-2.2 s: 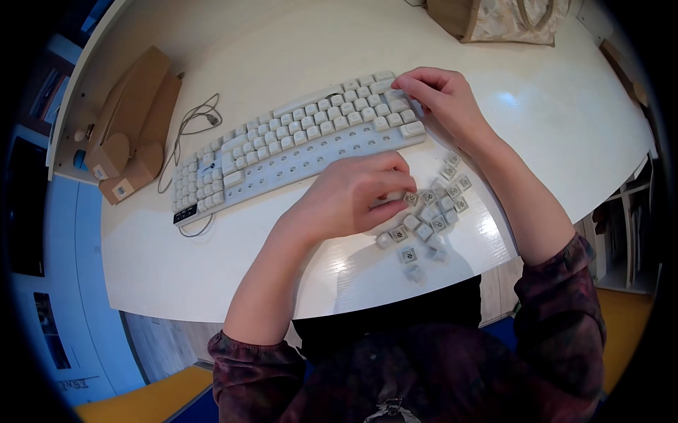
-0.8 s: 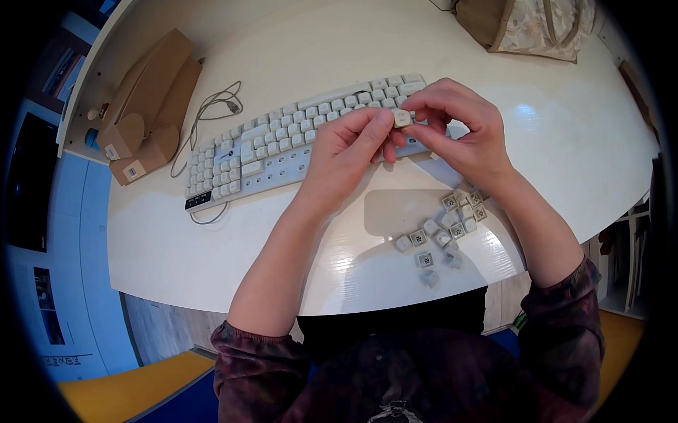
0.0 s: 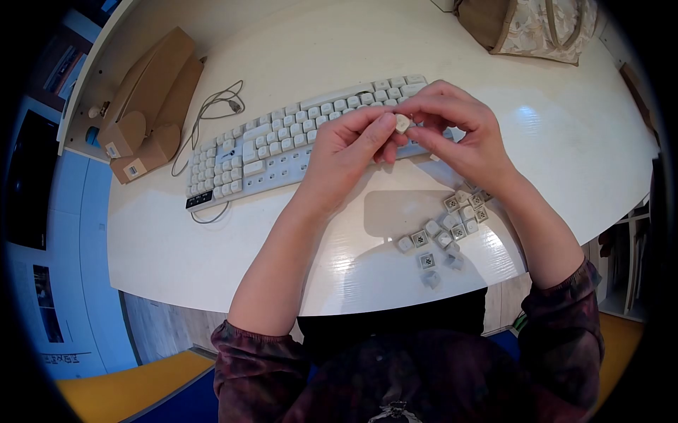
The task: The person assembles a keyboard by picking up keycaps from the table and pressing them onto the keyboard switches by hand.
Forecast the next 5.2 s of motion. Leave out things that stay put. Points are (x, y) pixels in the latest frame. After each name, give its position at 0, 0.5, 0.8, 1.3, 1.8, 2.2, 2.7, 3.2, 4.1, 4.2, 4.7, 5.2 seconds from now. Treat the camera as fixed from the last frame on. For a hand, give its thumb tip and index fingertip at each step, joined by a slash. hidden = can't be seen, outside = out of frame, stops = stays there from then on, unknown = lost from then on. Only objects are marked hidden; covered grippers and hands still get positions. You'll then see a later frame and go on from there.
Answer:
white keycap: (402, 124) (400, 116) (408, 108) (397, 129) stops
left hand: (388, 114)/(405, 118) (397, 125)/(394, 111) (386, 110)/(389, 94) (386, 123)/(366, 92) (393, 125)/(367, 89) (395, 128)/(375, 91) (391, 130)/(377, 98) (383, 139)/(380, 101) (369, 138)/(378, 103) (368, 138)/(378, 103) (369, 138)/(377, 103) (384, 129)/(377, 103)
right hand: (414, 132)/(401, 109) (412, 129)/(406, 108) (416, 124)/(408, 104) (404, 134)/(399, 121) (406, 131)/(400, 122) (407, 130)/(402, 124) (407, 133)/(403, 125) (405, 136)/(403, 128) (402, 133)/(401, 123) stops

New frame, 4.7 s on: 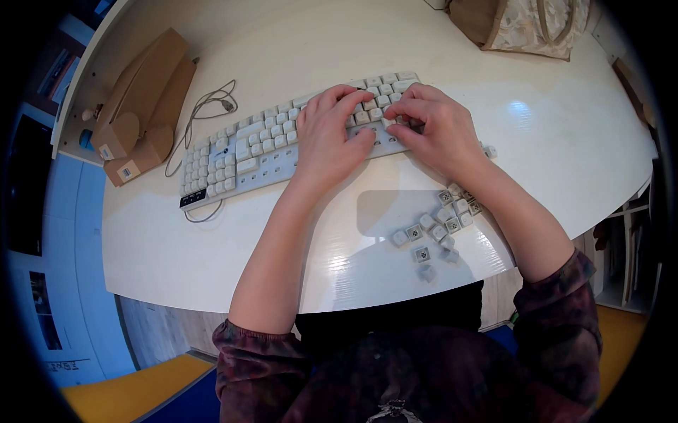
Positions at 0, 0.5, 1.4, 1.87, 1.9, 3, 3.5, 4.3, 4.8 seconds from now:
left hand: (361, 133)/(368, 99) (376, 124)/(368, 99) (382, 123)/(368, 99) (378, 116)/(368, 98) (377, 115)/(368, 99) (373, 116)/(369, 98) unknown

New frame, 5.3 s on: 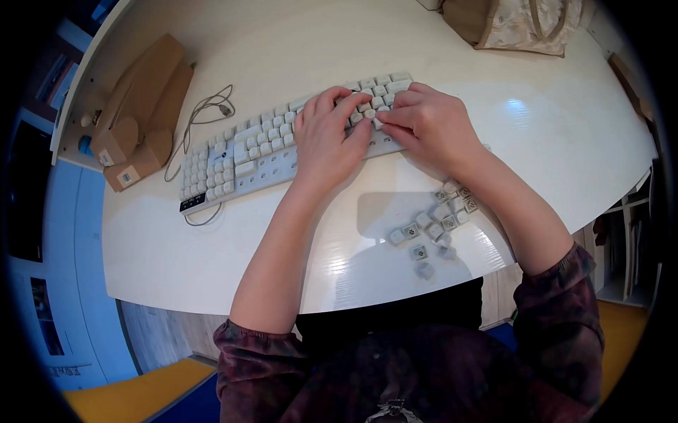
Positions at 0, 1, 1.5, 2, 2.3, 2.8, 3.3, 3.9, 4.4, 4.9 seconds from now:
white keycap: (377, 123) (387, 112) (379, 124) stops
white keycap: hidden hidden hidden hidden hidden hidden hidden hidden (394, 184) (399, 158)
pile of loose keycaps: (438, 219) (438, 219) (438, 219) (438, 219) (438, 219) (438, 219) (438, 219) (449, 186) (424, 193) (424, 193)
left hand: (366, 125)/(365, 100) (368, 127)/(366, 101) (368, 127)/(366, 101) (368, 126)/(366, 101) (375, 125)/(365, 100) (377, 128)/(365, 103) (444, 204)/(453, 164) (448, 223)/(468, 210) (382, 194)/(393, 178) (387, 169)/(397, 151)
right hand: (389, 128)/(387, 121) (390, 110)/(386, 111) (385, 124)/(386, 120) (386, 126)/(386, 122) (388, 129)/(389, 124) (439, 55)/(424, 61) (446, 57)/(420, 71) (444, 55)/(423, 70) (442, 56)/(422, 69) (438, 57)/(420, 73)

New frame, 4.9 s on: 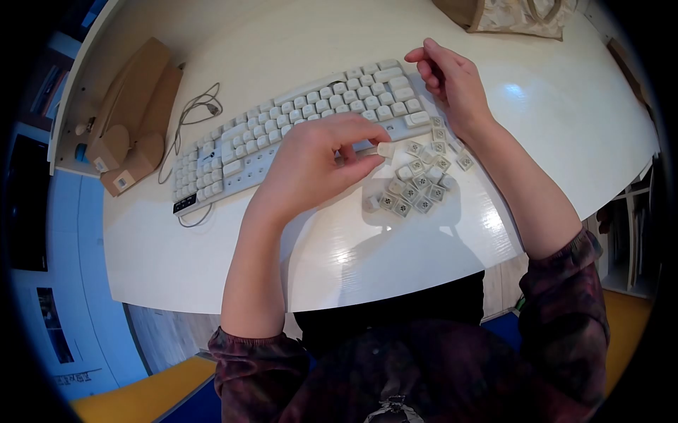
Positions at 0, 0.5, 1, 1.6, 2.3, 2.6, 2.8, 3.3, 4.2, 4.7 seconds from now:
white keycap: (386, 149) (368, 110) (371, 106) (370, 107) (347, 116) stops
left hand: (373, 161)/(383, 142) (362, 126)/(362, 101) (364, 124)/(363, 100) (361, 122)/(359, 106) (352, 127)/(339, 109) (358, 130)/(345, 111) (353, 125)/(348, 115) (347, 127)/(345, 115) (350, 127)/(344, 115) (353, 127)/(346, 117)
right hand: (425, 40)/(406, 57) (389, 94)/(389, 104) (381, 110)/(382, 109) (374, 119)/(381, 110) (383, 104)/(377, 97) (382, 103)/(378, 98) (382, 104)/(378, 99) (383, 105)/(379, 101) (378, 118)/(371, 111) (376, 130)/(366, 121)

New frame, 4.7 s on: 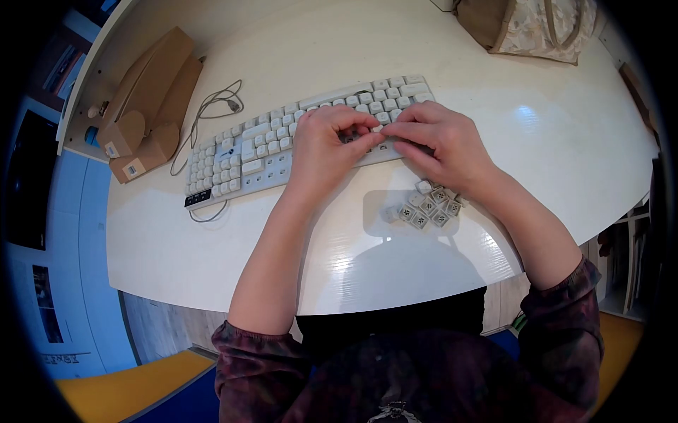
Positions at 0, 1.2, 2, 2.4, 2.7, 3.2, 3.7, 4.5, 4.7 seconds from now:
white keycap: hidden hidden (425, 186) (427, 187) (425, 159) (415, 145) (414, 137) stops
left hand: (378, 138)/(372, 128) (375, 141)/(374, 126) (420, 198)/(419, 182) (422, 196)/(418, 181) (416, 167)/(416, 157) (406, 148)/(407, 142) (411, 145)/(410, 135) (406, 149)/(407, 127) (407, 150)/(406, 127)
right hand: (402, 144)/(393, 134) (399, 146)/(392, 135) (411, 108)/(398, 104) (409, 114)/(398, 109) (413, 112)/(401, 107) (410, 119)/(396, 119) (413, 117)/(398, 111) stops

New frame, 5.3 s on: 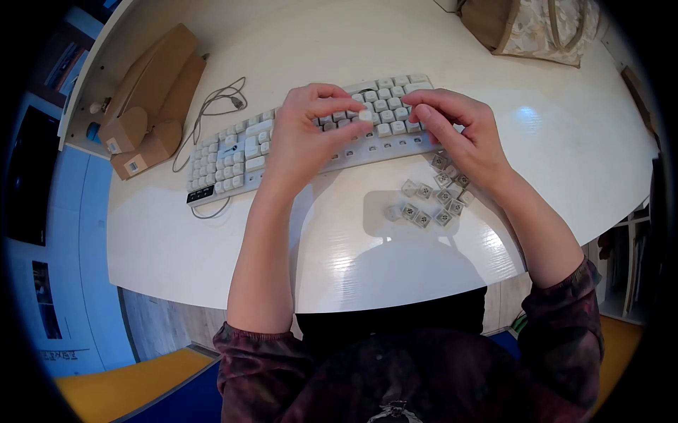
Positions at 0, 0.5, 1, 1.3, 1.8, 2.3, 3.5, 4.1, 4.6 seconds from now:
white keycap: (364, 115) (369, 131) (370, 131) (367, 131) (367, 133) (366, 131) (374, 131) hidden hidden
white keycap: (409, 187) (409, 187) (409, 187) (409, 187) (409, 187) (409, 187) (409, 187) (412, 166) (402, 122)
left hand: (363, 128)/(357, 110) (368, 144)/(357, 127) (365, 143)/(357, 124) (360, 143)/(356, 124) (360, 141)/(357, 124) (363, 140)/(359, 123) (370, 129)/(370, 112) (398, 177)/(408, 157) (392, 134)/(396, 119)
right hand: (419, 113)/(407, 103) (417, 117)/(406, 105) (415, 119)/(404, 107) (413, 128)/(399, 114) (386, 158)/(377, 133) (384, 146)/(377, 132) (413, 99)/(400, 94) (416, 101)/(407, 93) (411, 115)/(404, 116)

